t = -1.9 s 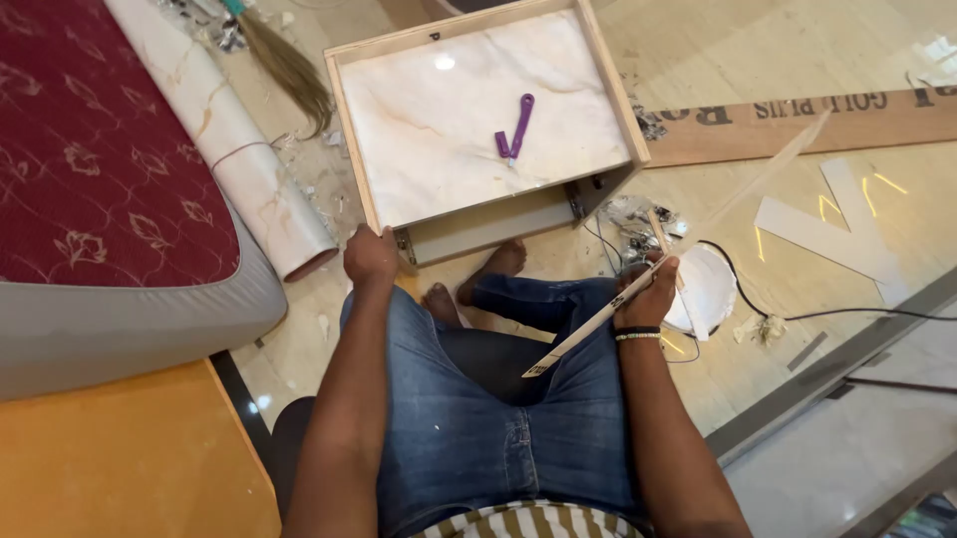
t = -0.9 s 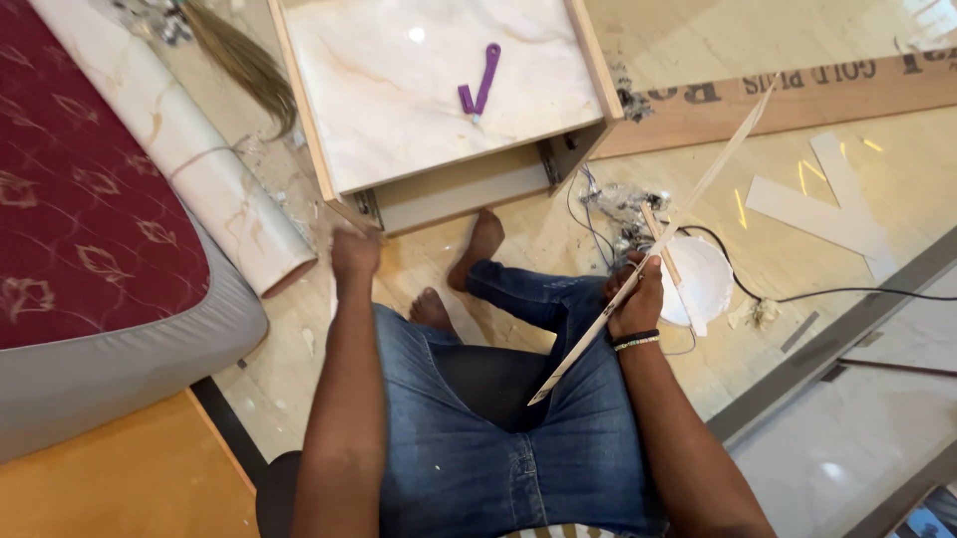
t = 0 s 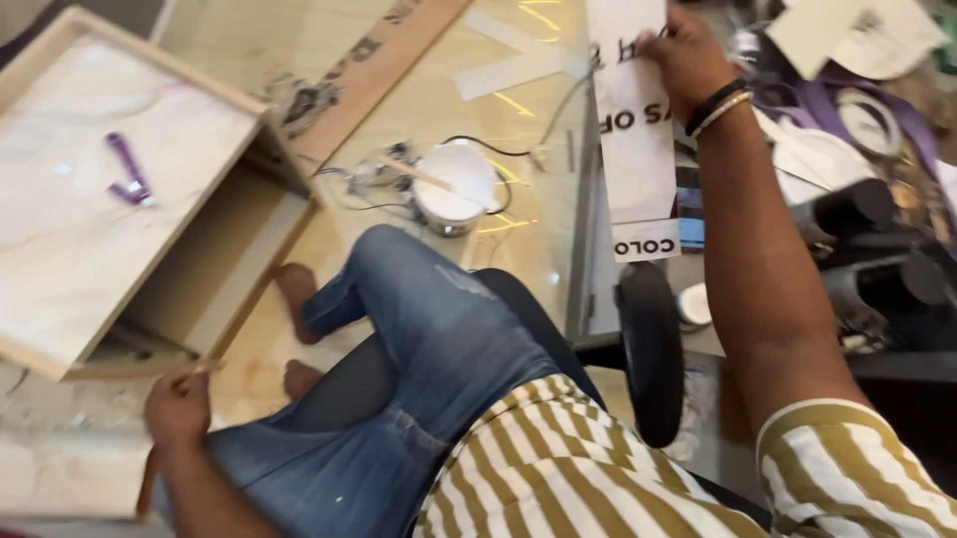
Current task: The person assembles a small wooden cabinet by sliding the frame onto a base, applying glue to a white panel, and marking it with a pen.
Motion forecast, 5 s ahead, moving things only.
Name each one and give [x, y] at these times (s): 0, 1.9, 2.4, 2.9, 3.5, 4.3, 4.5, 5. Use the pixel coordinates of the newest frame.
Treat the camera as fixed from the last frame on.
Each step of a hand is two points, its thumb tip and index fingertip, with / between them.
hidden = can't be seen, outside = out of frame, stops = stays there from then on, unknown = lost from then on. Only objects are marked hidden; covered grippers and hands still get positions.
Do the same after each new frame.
small wooden cabinet with marble-pattern top: [157, 209] [157, 209] [157, 209] [126, 231] [153, 246] [116, 218] stops
left hand: [204, 368]/[197, 374] [239, 365]/[227, 365] [171, 356]/[140, 385] [168, 362]/[132, 385] [147, 371]/[127, 387] [156, 372]/[161, 380] [155, 372]/[158, 380] [149, 369]/[148, 377]

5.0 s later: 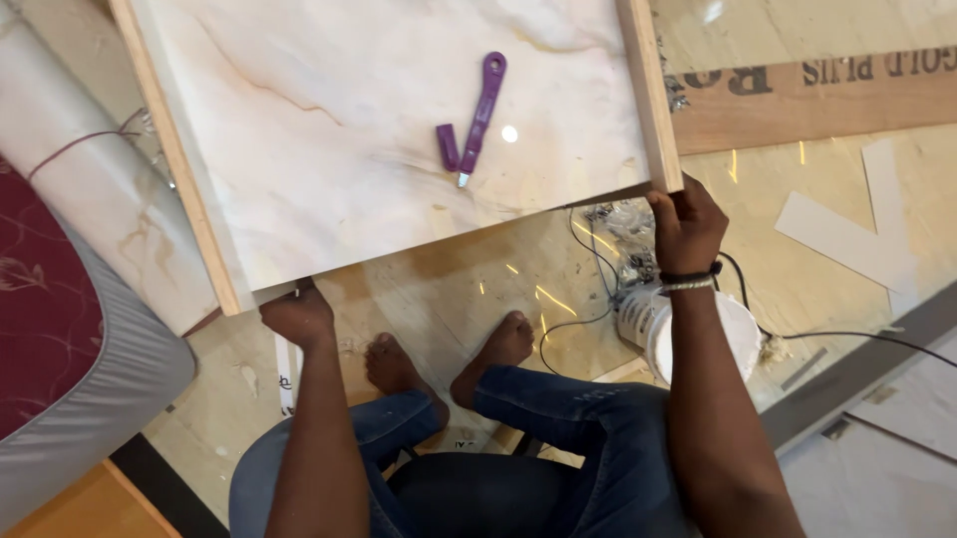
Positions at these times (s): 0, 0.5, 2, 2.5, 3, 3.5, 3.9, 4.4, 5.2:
small wooden cabinet with marble-pattern top: [411, 131] [403, 139] [456, 154] [478, 184] [466, 159] [471, 156] [463, 169] [470, 177] [466, 193]
left hand: [300, 271]/[292, 276] [288, 273]/[279, 268] [304, 304]/[295, 313] [307, 312]/[292, 315] [265, 242]/[251, 235] [259, 233]/[250, 233] [262, 245]/[253, 247] [260, 241]/[251, 239] [260, 240]/[249, 239]
right hand: [652, 189]/[665, 178] [655, 192]/[662, 181] [629, 225]/[639, 238] [654, 242]/[665, 265] [680, 167]/[682, 169] [660, 178]/[675, 179] [661, 190]/[678, 189] [668, 179]/[680, 182] [665, 173]/[676, 189]

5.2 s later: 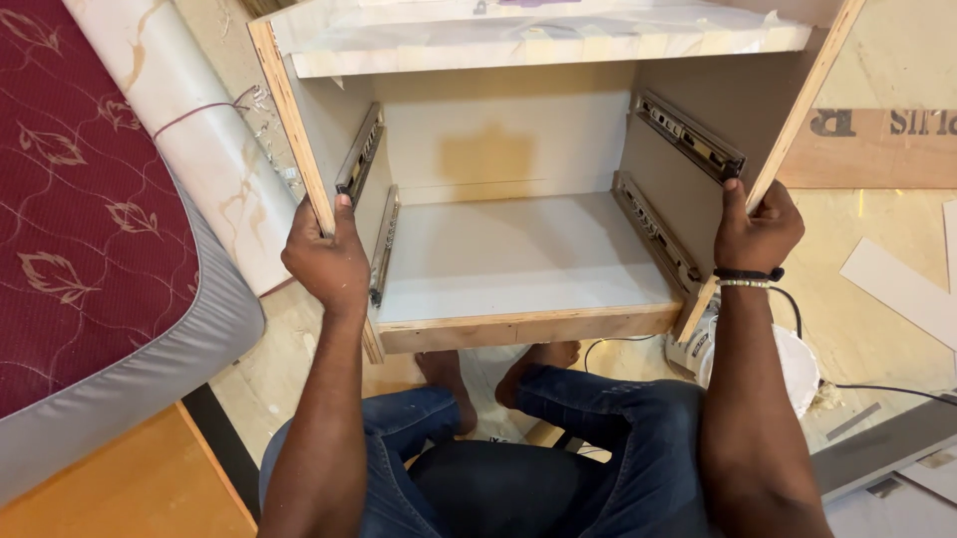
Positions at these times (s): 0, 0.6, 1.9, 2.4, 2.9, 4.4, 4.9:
small wooden cabinet with marble-pattern top: [531, 179] [508, 209] [499, 279] [516, 343] [521, 323] [564, 290] [528, 370]
left hand: [342, 199]/[332, 197] [345, 205]/[326, 190] [357, 328]/[329, 329] [354, 334]/[334, 335] [388, 360]/[368, 367] [483, 348]/[442, 298] [560, 476]/[563, 427]
right hand: [734, 182]/[742, 200] [716, 189]/[730, 181] [682, 275]/[710, 263] [707, 321]/[721, 316] [743, 301]/[754, 288] outside outside/[718, 511]

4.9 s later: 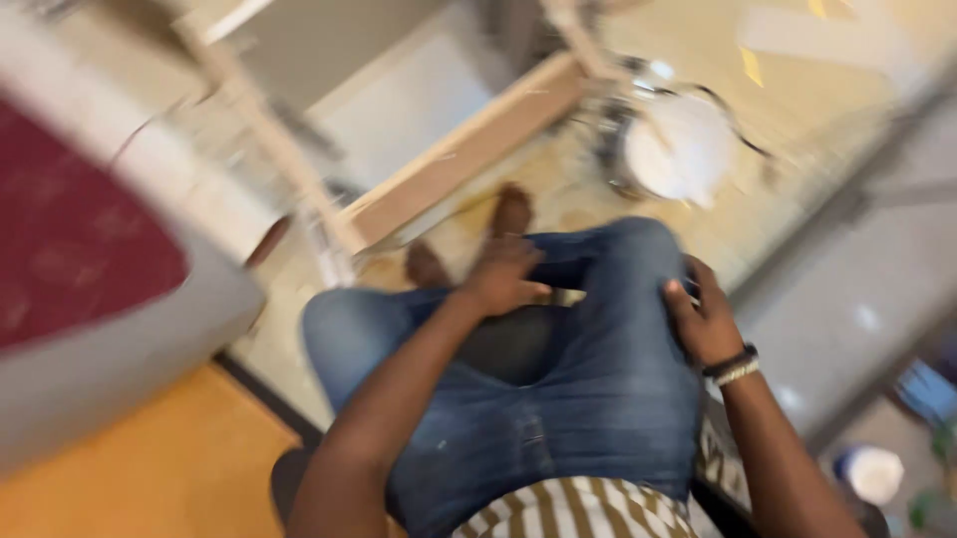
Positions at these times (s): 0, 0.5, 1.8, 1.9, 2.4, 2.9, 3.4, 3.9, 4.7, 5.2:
white laminate strip with black lettering: hidden hidden outside outside outside [613, 172] [446, 225] [492, 237] [550, 178] [507, 188]
left hand: [542, 282]/[534, 248] [300, 276]/[288, 271] [518, 309]/[524, 284] [533, 316]/[535, 291] [533, 329]/[531, 302] [479, 295]/[496, 237] [403, 328]/[415, 326] [456, 341]/[461, 322] [504, 298]/[469, 249] [436, 230]/[424, 202]
right hand: [669, 289]/[690, 264] [673, 325]/[716, 290] outside outside outside [667, 401]/[644, 375] [672, 301]/[664, 295] [738, 271]/[715, 273] [642, 117]/[630, 115] [599, 122]/[594, 132]

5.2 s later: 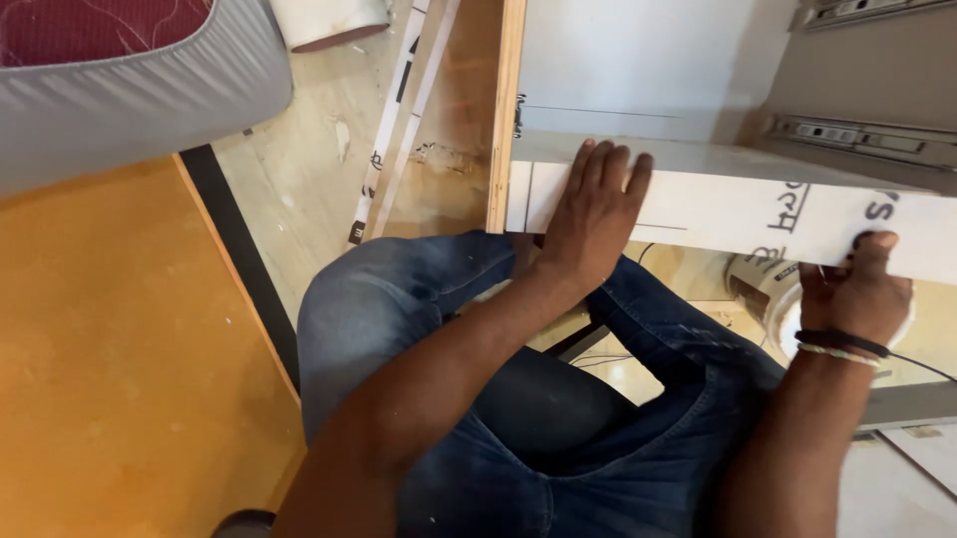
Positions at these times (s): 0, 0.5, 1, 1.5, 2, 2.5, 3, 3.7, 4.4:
white laminate strip with black lettering: [740, 217] [731, 213] [755, 208] [755, 196] [767, 197] [738, 173] stops
light blue pen: hidden hidden hidden hidden hidden hidden hidden [941, 362] [748, 291]
left hand: [620, 197]/[638, 156] [624, 201]/[645, 159] [617, 205]/[648, 157] [620, 222]/[654, 148] [627, 237]/[662, 160] [587, 310]/[590, 248] [591, 361]/[577, 315] [633, 323]/[617, 291] [623, 306]/[606, 278]
right hand: [894, 227]/[865, 226] [856, 246]/[840, 239] [815, 227]/[800, 250] [802, 213]/[790, 254] [817, 214]/[801, 250] outside outside [904, 416]/[925, 395] [791, 294]/[778, 287]

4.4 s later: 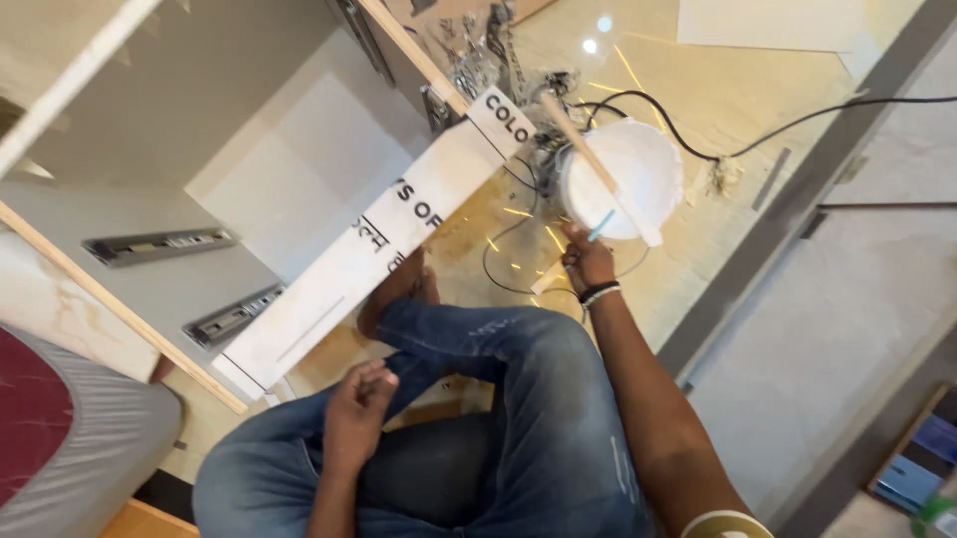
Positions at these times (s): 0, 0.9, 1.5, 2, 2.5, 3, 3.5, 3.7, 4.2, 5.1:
white laminate strip with black lettering: [377, 242] [377, 242] [377, 242] [377, 242] [377, 242] [377, 242] [377, 242] [377, 242] [377, 242] [396, 225]
light blue pen: [601, 227] [650, 235] [565, 477] [626, 417] [513, 251] [461, 266] [421, 275] [392, 271] [479, 206] [525, 194]
left hand: [391, 377]/[380, 363] [410, 340]/[389, 319] [437, 383]/[415, 351] [455, 356]/[436, 330] [340, 330]/[355, 344] [421, 383]/[398, 377] [458, 383]/[427, 376] [448, 384]/[421, 385] [368, 327]/[367, 322] [296, 315]/[324, 309]
right hand: [577, 226]/[570, 226] [614, 240]/[612, 234] [526, 480]/[524, 458] [588, 416]/[579, 406] [492, 267]/[489, 264] [443, 290]/[447, 290] [395, 292]/[392, 293] [369, 287]/[366, 293] [453, 218]/[446, 223] [481, 183]/[487, 193]

